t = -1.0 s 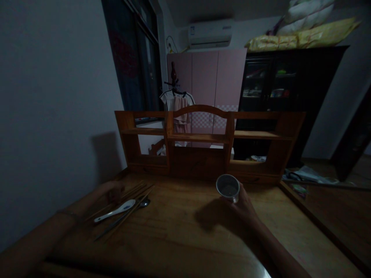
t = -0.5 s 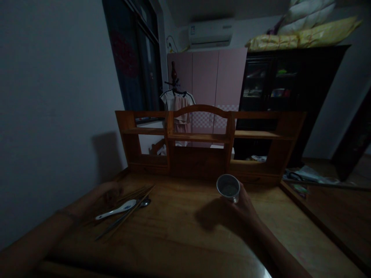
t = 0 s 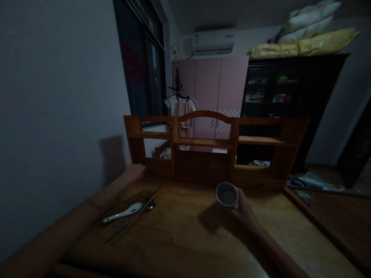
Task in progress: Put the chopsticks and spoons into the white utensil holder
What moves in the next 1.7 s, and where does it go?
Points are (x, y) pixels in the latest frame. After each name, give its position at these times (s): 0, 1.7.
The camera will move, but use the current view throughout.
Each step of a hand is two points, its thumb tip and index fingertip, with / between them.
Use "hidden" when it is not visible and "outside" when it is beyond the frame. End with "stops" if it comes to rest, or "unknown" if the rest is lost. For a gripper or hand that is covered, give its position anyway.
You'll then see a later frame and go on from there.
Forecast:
white utensil holder: (227, 196) (165, 177)
left hand: (150, 169)/(146, 170) (173, 186)/(175, 186)
right hand: (228, 206)/(230, 188) (176, 187)/(174, 177)

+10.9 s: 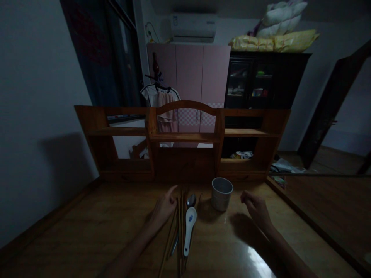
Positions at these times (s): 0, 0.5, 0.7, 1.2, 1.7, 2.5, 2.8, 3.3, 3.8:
wooden chopsticks: (180, 232) (180, 232) (180, 232) (178, 229) (172, 222) (167, 203) (146, 184) (153, 187) (158, 187)
left hand: (173, 200)/(176, 186) (177, 198)/(177, 200) (183, 201)/(176, 203) (183, 205)/(175, 207) (180, 203)/(175, 209) (169, 187)/(172, 194) (143, 175)/(150, 175) (154, 178)/(159, 181) (161, 182)/(164, 187)

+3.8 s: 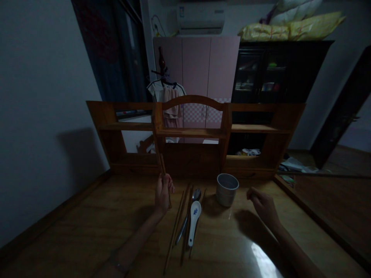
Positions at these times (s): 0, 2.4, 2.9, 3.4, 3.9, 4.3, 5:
wooden chopsticks: (165, 180) hidden (176, 194) (170, 193) (142, 192) (142, 201) (152, 211)
right hand: (253, 197)/(251, 201) (210, 208)/(207, 206) (202, 206)/(203, 205) (203, 208)/(202, 207) (162, 186)/(162, 185) (148, 201)/(146, 200) (150, 202)/(162, 207)

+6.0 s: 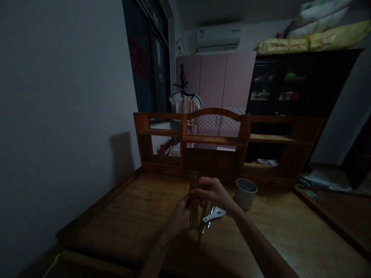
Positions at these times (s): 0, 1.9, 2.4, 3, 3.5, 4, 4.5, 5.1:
wooden chopsticks: (194, 198) (202, 180) (255, 157) (272, 157) (260, 164) (251, 168) stops
right hand: (194, 191)/(198, 196) (206, 156)/(206, 156) (270, 132)/(271, 133) (288, 142)/(287, 143) (259, 151)/(258, 152) (248, 158)/(249, 161) (247, 166)/(246, 167) (246, 168)/(245, 169)

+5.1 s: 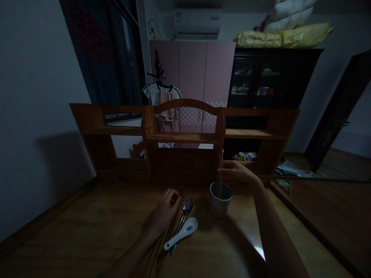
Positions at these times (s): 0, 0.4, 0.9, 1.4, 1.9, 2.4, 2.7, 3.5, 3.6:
wooden chopsticks: (162, 238) (162, 238) (162, 238) (161, 232) (162, 215) (151, 194) (159, 194) (171, 189) (169, 187)
left hand: (180, 197)/(180, 199) (180, 197)/(180, 199) (176, 197)/(174, 200) (173, 205)/(170, 209) (173, 194)/(172, 197) (155, 185)/(153, 172) (166, 190)/(161, 174) (176, 193)/(178, 190) (175, 193)/(177, 189)
right hand: (220, 171)/(219, 171) (219, 173)/(219, 174) (247, 145)/(242, 149) (220, 146)/(218, 144) (193, 169)/(191, 168) (163, 185)/(161, 173) (162, 184)/(163, 184) (171, 181)/(171, 182) (170, 183)/(169, 185)

